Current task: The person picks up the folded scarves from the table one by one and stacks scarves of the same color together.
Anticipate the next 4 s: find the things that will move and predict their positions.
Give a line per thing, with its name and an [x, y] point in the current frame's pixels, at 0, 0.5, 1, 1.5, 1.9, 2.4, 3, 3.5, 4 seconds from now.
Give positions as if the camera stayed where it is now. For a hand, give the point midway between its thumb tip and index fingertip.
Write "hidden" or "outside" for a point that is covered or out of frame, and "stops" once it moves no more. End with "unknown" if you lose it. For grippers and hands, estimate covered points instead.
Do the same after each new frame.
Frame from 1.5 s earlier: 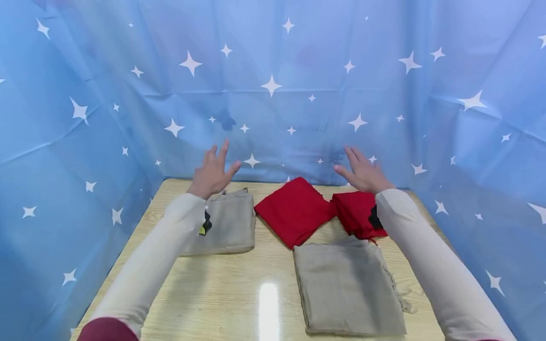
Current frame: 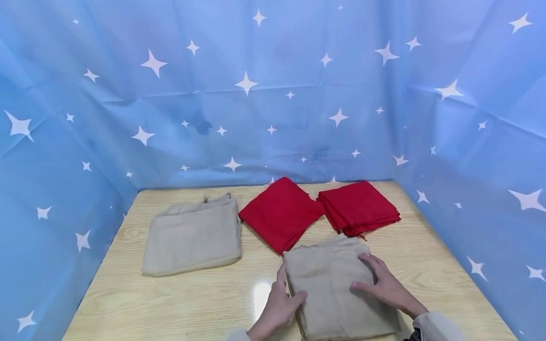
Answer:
folded beige fringed scarf: [339, 288] [338, 288] [355, 281] [355, 274] stops
left hand: [302, 274] [309, 282] [322, 271] [326, 268] [323, 269] [318, 263] [294, 255] [258, 241] [228, 236]
right hand: [362, 269] [365, 273] [382, 262] [386, 260] [387, 258] [402, 245] [365, 231] [329, 225] [290, 221]

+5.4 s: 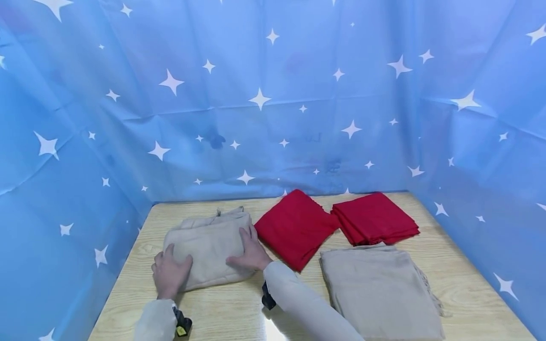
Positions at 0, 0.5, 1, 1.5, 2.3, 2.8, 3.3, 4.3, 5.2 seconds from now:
folded light beige scarf: [208, 250] [210, 254] [213, 265] [213, 269] [255, 262] [316, 259] [377, 269] [395, 292] [401, 289]
left hand: [185, 252] [184, 257] [183, 264] [182, 262] [225, 250] [282, 252] [334, 263] [350, 293] [334, 284]
right hand: [240, 243] [241, 250] [245, 259] [245, 260] [287, 252] [345, 253] [403, 267] [423, 283] [420, 253]

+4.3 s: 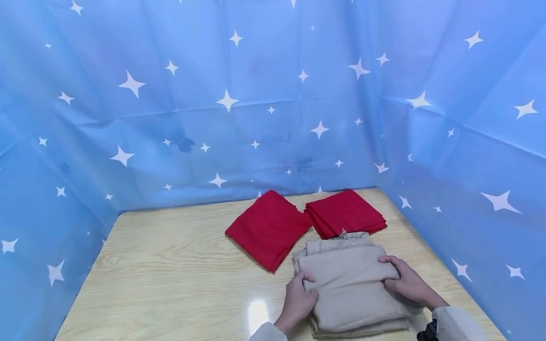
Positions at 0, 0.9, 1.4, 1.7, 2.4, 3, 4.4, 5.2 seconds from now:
folded red scarf: [268, 228] [268, 228] [268, 228] [268, 228] [266, 227] [264, 232] [227, 264] [223, 288]
left hand: [321, 289] [305, 281] [279, 262] [259, 256] [256, 243] [254, 248] [202, 252] [195, 283]
right hand: [389, 273] [384, 245] [345, 224] [314, 212] [283, 214] [284, 223] [255, 252] [255, 281]

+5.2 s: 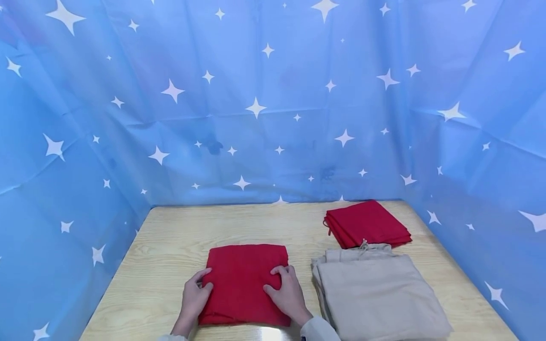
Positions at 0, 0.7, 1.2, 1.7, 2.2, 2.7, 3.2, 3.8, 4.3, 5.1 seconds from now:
folded red scarf with loose threads: [367, 224] [367, 224] [367, 224] [367, 224] [367, 224] [367, 224] [367, 224] [365, 225] [356, 227] [347, 228]
left hand: [217, 278] [216, 280] [211, 269] [230, 255] [260, 245] [294, 236] [334, 229] [359, 232] [349, 236] [335, 236]
right hand: [274, 282] [279, 283] [293, 268] [319, 257] [343, 244] [367, 236] [387, 224] [389, 224] [383, 234] [376, 229]

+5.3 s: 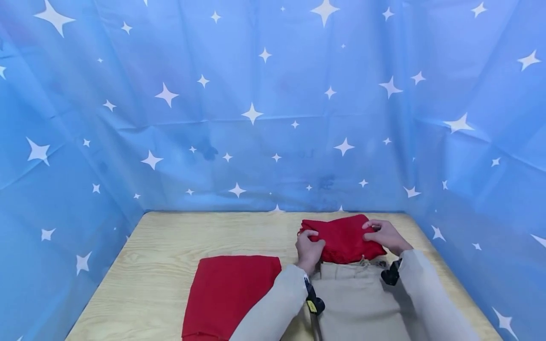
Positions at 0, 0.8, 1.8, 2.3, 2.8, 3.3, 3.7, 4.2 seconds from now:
folded red scarf with loose threads: [341, 238] [309, 227] [243, 262] [230, 283] [231, 293] stops
left hand: [329, 239] [282, 225] [213, 264] [200, 287] [197, 304] [199, 307] [199, 309] [196, 303]
right hand: [370, 234] [342, 222] [279, 263] [265, 286] [263, 302] stops

